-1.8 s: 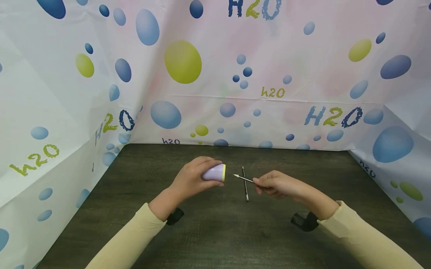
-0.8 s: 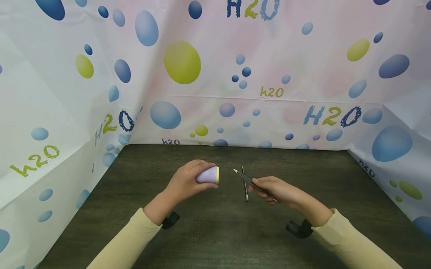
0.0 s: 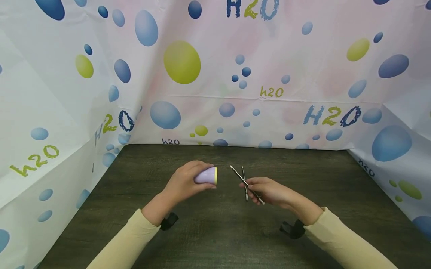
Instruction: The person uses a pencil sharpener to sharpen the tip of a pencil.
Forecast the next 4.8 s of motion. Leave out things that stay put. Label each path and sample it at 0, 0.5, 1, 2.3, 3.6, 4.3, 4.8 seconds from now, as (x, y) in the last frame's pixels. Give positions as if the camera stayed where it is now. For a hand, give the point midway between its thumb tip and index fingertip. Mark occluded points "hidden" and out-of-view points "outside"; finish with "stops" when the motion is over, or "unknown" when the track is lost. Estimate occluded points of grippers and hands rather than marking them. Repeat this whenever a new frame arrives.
black pencil with white eraser: (246, 185) (243, 184) (238, 181) (229, 176) (223, 182) stops
right hand: (243, 187) (239, 187) (235, 183) (228, 177) (221, 184) stops

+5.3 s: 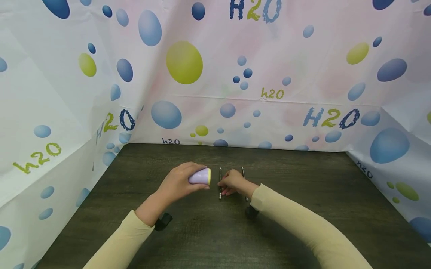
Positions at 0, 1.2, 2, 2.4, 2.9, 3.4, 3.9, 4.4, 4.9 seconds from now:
purple pencil sharpener with yellow top: (200, 176) (197, 171) (192, 166) (192, 166) (193, 165) (195, 161) (195, 158) stops
left hand: (206, 178) (203, 173) (196, 166) (196, 166) (196, 165) (199, 161) (198, 158) stops
right hand: (218, 186) (218, 186) (217, 194) (216, 207) stops

